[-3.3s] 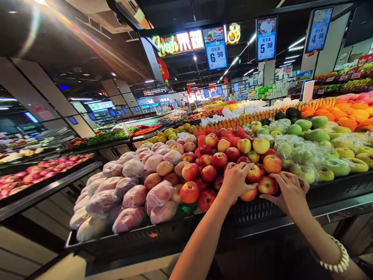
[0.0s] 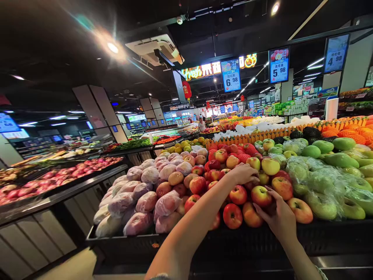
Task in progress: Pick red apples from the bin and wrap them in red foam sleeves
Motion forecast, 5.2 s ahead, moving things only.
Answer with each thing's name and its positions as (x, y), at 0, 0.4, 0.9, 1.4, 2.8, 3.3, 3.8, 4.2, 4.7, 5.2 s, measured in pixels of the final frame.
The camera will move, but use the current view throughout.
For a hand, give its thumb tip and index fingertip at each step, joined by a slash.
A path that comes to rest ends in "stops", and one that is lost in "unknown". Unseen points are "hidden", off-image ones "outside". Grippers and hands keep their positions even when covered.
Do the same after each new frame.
red-yellow apple: hidden hidden (253, 173) (228, 175) (211, 178) (209, 177) (206, 180) (211, 183) (213, 187) (213, 187)
dark red apple: hidden hidden hidden hidden (243, 192) (243, 192) (241, 194) (231, 197) (236, 195) (242, 186)
left hand: (257, 180)/(257, 179) (250, 187)/(260, 180) (251, 182)/(258, 172) (231, 184)/(225, 174) (212, 190)/(209, 172) (209, 188)/(207, 171) (208, 191)/(205, 174) (212, 195)/(210, 175) (220, 202)/(221, 194) (239, 219)/(237, 207)

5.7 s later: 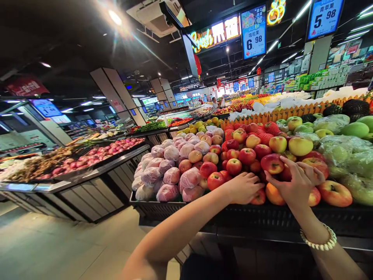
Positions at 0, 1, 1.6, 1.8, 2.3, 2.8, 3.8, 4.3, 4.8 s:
dark red apple: (272, 164) (273, 164) (259, 178) (255, 187) (258, 192) (255, 194) stops
red-orange apple: (258, 196) (258, 194) (237, 169) (237, 164) (247, 161) (259, 166) (259, 172) (259, 173) (259, 175)
bright red apple: (215, 181) (215, 181) (215, 181) (215, 181) (215, 181) (215, 181) (220, 181) (228, 177) (208, 165)
left hand: (259, 198)/(263, 188) (250, 202)/(263, 187) (235, 181)/(237, 161) (238, 177)/(235, 156) (249, 174)/(245, 152) (264, 175)/(256, 159) (221, 191)/(227, 172) (233, 187)/(230, 166) (217, 168)/(205, 158)
right hand: (269, 168)/(282, 159) (270, 168)/(283, 159) (258, 182)/(259, 169) (256, 192)/(258, 178) (255, 200)/(255, 189) (254, 202)/(257, 182) (266, 179)/(253, 169) (242, 168)/(230, 159) (239, 173)/(224, 166)

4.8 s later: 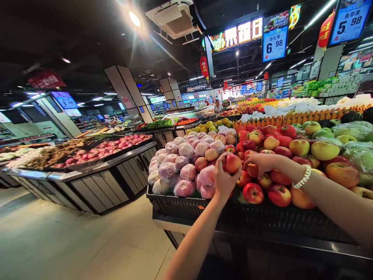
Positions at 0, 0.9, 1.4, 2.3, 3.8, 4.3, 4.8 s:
small red apple: hidden (224, 189) (225, 186) (266, 156) hidden hidden hidden
left hand: (239, 167)/(227, 156) (239, 173)/(242, 152) (231, 199)/(228, 178) (271, 164)/(268, 150) (222, 204)/(212, 188) unknown

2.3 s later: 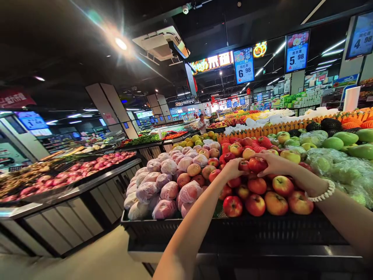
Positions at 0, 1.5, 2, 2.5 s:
left hand: (248, 174)/(246, 160) (204, 221)/(193, 205) unknown

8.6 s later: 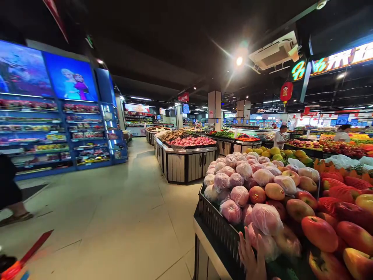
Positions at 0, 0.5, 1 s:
left hand: (277, 269)/(254, 238) outside/(250, 238) outside

